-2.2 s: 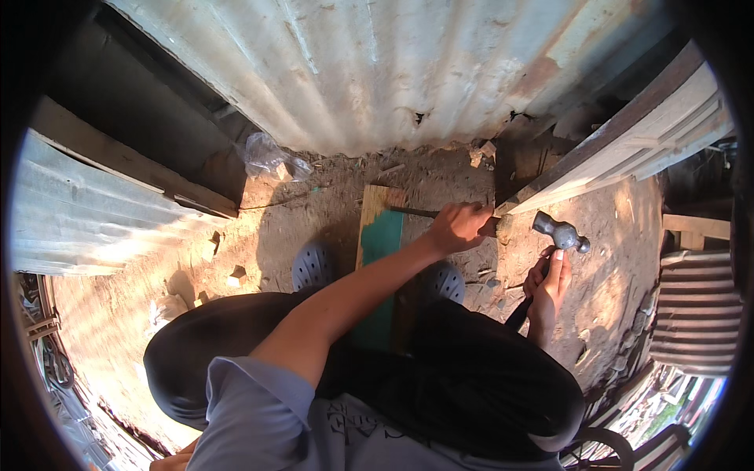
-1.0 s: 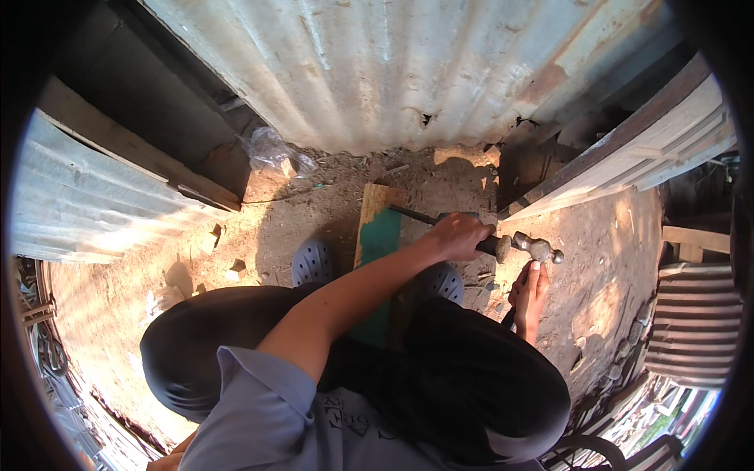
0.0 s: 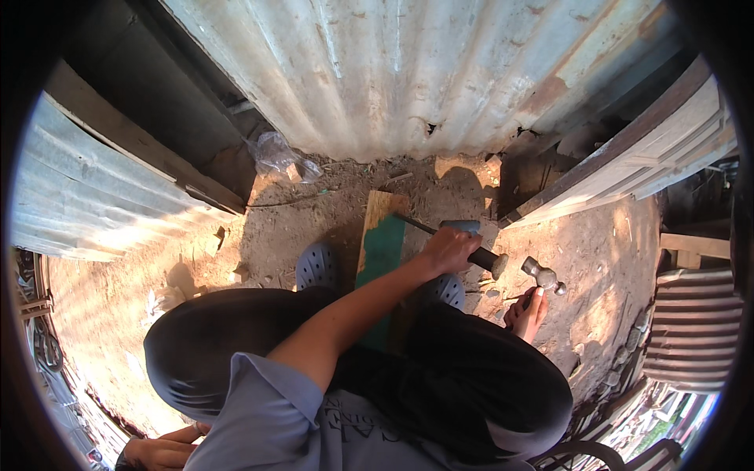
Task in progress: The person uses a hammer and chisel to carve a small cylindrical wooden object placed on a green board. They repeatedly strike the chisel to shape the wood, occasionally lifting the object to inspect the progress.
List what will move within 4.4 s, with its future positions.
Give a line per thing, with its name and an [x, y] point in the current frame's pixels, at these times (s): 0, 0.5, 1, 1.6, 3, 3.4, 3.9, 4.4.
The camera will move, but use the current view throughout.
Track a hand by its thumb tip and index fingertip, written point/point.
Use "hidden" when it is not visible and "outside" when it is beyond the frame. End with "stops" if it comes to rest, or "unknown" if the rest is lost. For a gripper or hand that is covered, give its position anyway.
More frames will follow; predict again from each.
ball-peen hammer with black handle: [543, 281] [543, 281] [547, 277] [568, 266] [544, 267] [529, 269] [575, 209] [530, 116]
wooden-handled chisel: [448, 239] [449, 237] [449, 233] [451, 228] [436, 232] [433, 207] [392, 144] [405, 150]
left hand: [470, 260]/[470, 245] [470, 257]/[471, 241] [469, 251]/[471, 235] [472, 244]/[473, 229] [455, 251]/[458, 238] [463, 219]/[459, 194] [414, 143]/[408, 138] [428, 154]/[418, 152]
right hand: [545, 288]/[531, 293] [543, 288]/[528, 294] [547, 285]/[532, 290] [563, 274]/[548, 276] [542, 275]/[528, 284] [529, 275]/[517, 286] [572, 214]/[560, 225] [533, 136]/[538, 142]

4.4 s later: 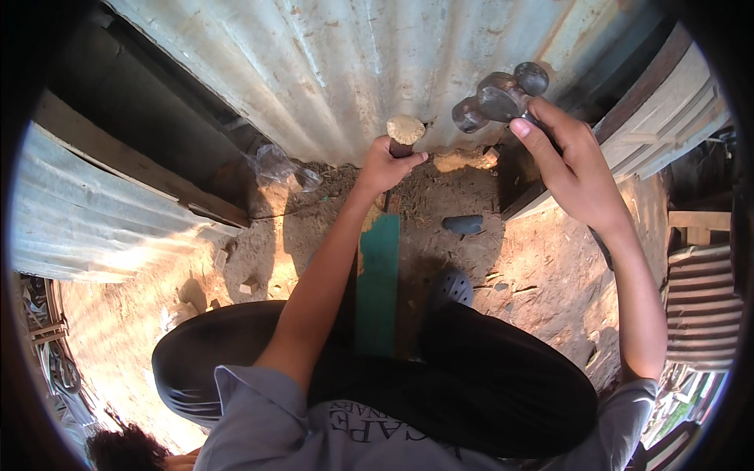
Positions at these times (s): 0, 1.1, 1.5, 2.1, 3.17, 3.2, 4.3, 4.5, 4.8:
ball-peen hammer with black handle: [512, 104] [462, 104] [462, 97] [470, 116] [476, 266] [471, 286] [498, 316] [494, 311] [484, 307]
wooden-handled chisel: [399, 151] [345, 153] [344, 157] [379, 145] [393, 246] [391, 249] [396, 264] [392, 266] [380, 259]
left hand: [423, 153]/[413, 152] [360, 129]/[359, 143] [351, 129]/[352, 139] [405, 134]/[392, 130] [405, 283]/[415, 261] [399, 288]/[408, 270] [404, 313]/[406, 293] [401, 314]/[404, 294] [389, 302]/[396, 290]
right hand: [517, 123]/[525, 128] [466, 118]/[478, 124] [463, 109]/[475, 114] [473, 127]/[480, 131] [457, 288]/[457, 272] [452, 309]/[451, 293] [426, 370]/[435, 365] [421, 363]/[434, 358] [419, 362]/[428, 354]

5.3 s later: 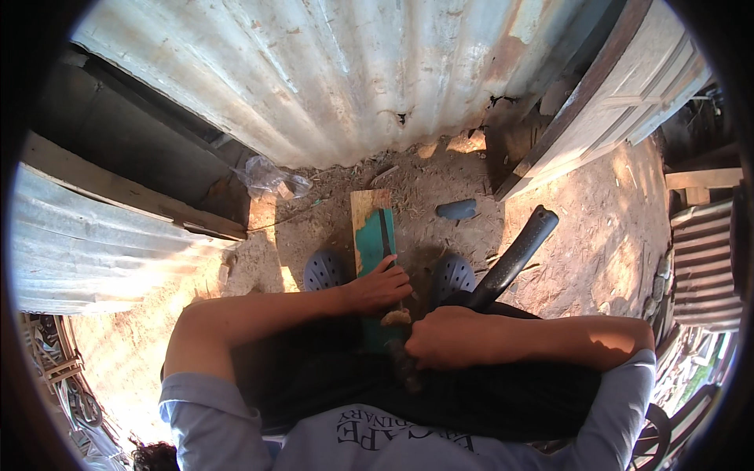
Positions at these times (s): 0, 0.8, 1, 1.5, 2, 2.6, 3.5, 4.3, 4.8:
left hand: [401, 306]/[406, 293] [403, 296]/[405, 282] [411, 303]/[407, 286] [410, 305]/[415, 296] [419, 303]/[410, 291] [417, 303]/[409, 288] [414, 306]/[408, 292] [404, 301]/[408, 289] [408, 298]/[410, 291]
right hand: [429, 361]/[433, 353] [433, 348]/[435, 347] [435, 360]/[436, 358] [432, 355]/[439, 353] [437, 349]/[444, 346] [433, 360]/[440, 352] [434, 360]/[438, 354] [445, 352]/[444, 348] [439, 353]/[446, 348]

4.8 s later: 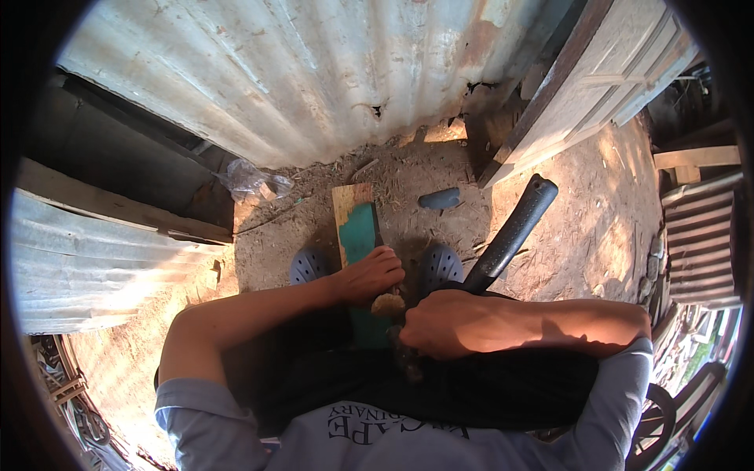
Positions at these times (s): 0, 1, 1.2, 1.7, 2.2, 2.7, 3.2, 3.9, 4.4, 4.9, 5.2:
ball-peen hammer with black handle: [476, 283] [484, 275] [476, 274] [467, 266] [462, 269] [481, 274] [482, 272] [478, 272] [471, 285] [475, 285] [464, 277]
wooden-handled chisel: [381, 253] [376, 238] [373, 239] [372, 238] [372, 238] [370, 236] [359, 245] [358, 245] [359, 249] [362, 249] [356, 244]
left hand: [392, 292]/[394, 284] [388, 284]/[390, 271] [384, 282]/[387, 270] [384, 284]/[387, 269] [382, 281]/[388, 267] [383, 277]/[386, 267] [382, 294]/[376, 274] [374, 291]/[373, 277] [372, 292]/[373, 281] [371, 292]/[378, 282] [365, 285]/[372, 276]
right hand: [424, 345]/[431, 339] [433, 333]/[434, 329] [425, 327]/[425, 323] [425, 328]/[429, 321] [424, 329]/[423, 319] [429, 333]/[430, 324] [434, 324]/[435, 319] [425, 329]/[428, 318] [418, 342]/[420, 340] [414, 341]/[411, 333] [417, 333]/[414, 325]

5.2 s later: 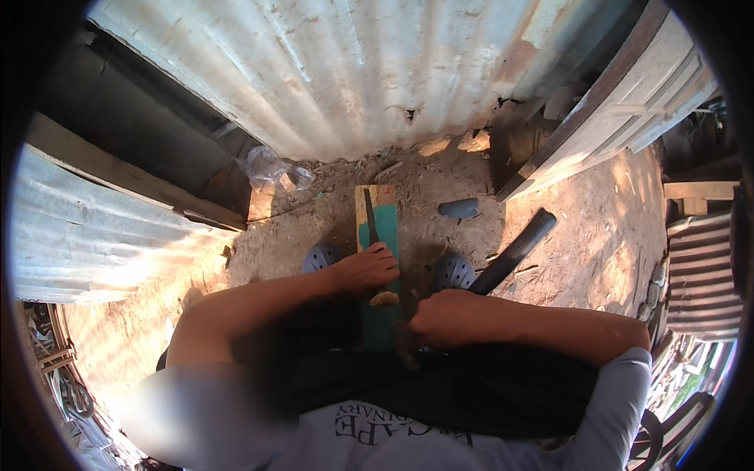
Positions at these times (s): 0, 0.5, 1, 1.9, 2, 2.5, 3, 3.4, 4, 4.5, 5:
ball-peen hammer with black handle: [482, 286] [472, 295] [484, 286] [472, 288] [475, 281] [469, 284] [479, 287] [486, 284] [471, 309] [477, 303] [481, 301]
wooden-handled chisel: [375, 244] [378, 246] [382, 251] [378, 246] [379, 247] [380, 249] [380, 248] [385, 253] [378, 256] [373, 253] [376, 260]
left hand: [380, 286]/[387, 277] [388, 287]/[394, 278] [389, 293]/[397, 284] [384, 290]/[394, 279] [384, 290]/[394, 280] [386, 288]/[395, 279] [389, 288]/[395, 280] [405, 292]/[406, 280] [398, 294]/[398, 287] [391, 293]/[389, 284] [393, 299]/[391, 291]
right hand: [431, 337]/[429, 329] [426, 351]/[429, 342] [433, 346]/[434, 339] [433, 344]/[428, 334] [432, 343]/[427, 333] [430, 342]/[423, 333] [436, 337]/[434, 328] [442, 337]/[444, 329] [423, 363]/[418, 358] [427, 354]/[430, 352] [430, 352]/[430, 352]

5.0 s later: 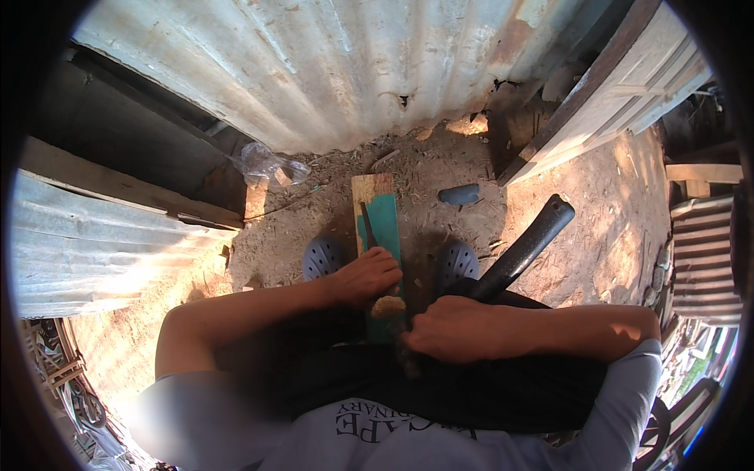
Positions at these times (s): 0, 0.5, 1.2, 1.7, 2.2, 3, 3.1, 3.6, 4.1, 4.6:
left hand: [394, 291]/[392, 283] [403, 293]/[401, 283] [394, 295]/[396, 287] [393, 293]/[397, 286] [391, 283]/[395, 277] [396, 292]/[401, 285] [397, 294]/[403, 286] [409, 287]/[407, 280] [411, 283]/[408, 275] [399, 284]/[402, 275]
right hand: [433, 346]/[433, 345] [436, 350]/[429, 345] [440, 338]/[435, 331] [439, 338]/[435, 331] [437, 335]/[431, 330] [437, 350]/[432, 339] [437, 351]/[431, 339] [442, 347]/[439, 335] [441, 340]/[437, 337] [442, 341]/[432, 336]

